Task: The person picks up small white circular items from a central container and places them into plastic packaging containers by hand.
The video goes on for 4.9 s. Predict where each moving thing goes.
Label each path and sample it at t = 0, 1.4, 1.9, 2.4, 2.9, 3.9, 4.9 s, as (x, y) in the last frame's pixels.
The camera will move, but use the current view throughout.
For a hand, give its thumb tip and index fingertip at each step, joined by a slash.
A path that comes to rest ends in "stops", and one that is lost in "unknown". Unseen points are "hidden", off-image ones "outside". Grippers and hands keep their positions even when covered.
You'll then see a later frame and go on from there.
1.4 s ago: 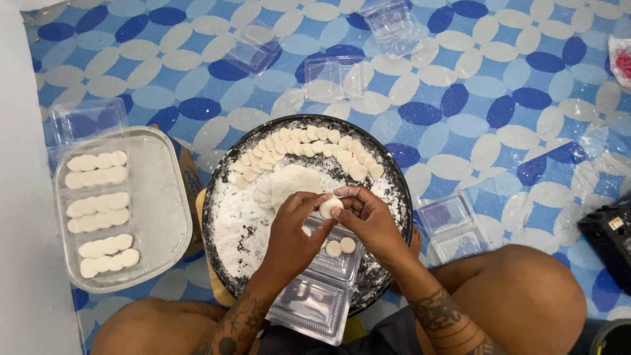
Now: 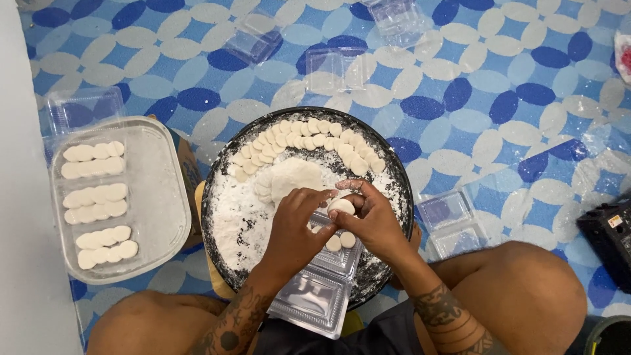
left hand: (339, 219)/(334, 197) (326, 200)/(327, 205) (328, 206)/(327, 208) (325, 206)/(326, 207) (330, 208)/(329, 210) (332, 207)/(330, 210) (336, 216)/(333, 193)
right hand: (330, 214)/(335, 185) (332, 219)/(335, 189) (338, 206)/(334, 190) (338, 208)/(334, 194) (337, 209)/(330, 199) (341, 207)/(337, 189) (343, 205)/(343, 180)

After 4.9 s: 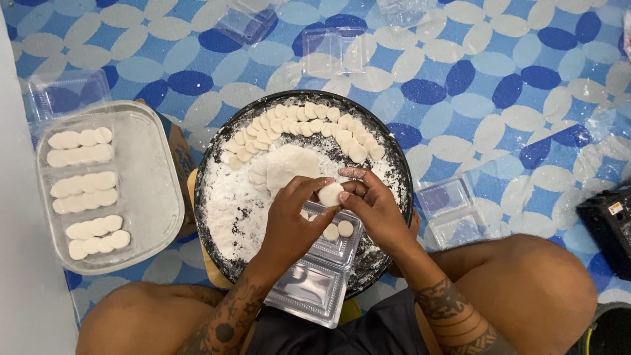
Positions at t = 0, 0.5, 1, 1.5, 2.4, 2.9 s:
left hand: (334, 207)/(330, 183) (322, 199)/(321, 173) (332, 208)/(331, 181) (325, 197)/(323, 176) (329, 196)/(328, 188) (331, 197)/(329, 188)
right hand: (341, 195)/(341, 169) (342, 198)/(342, 172) (339, 197)/(343, 168) (337, 199)/(339, 181) stops

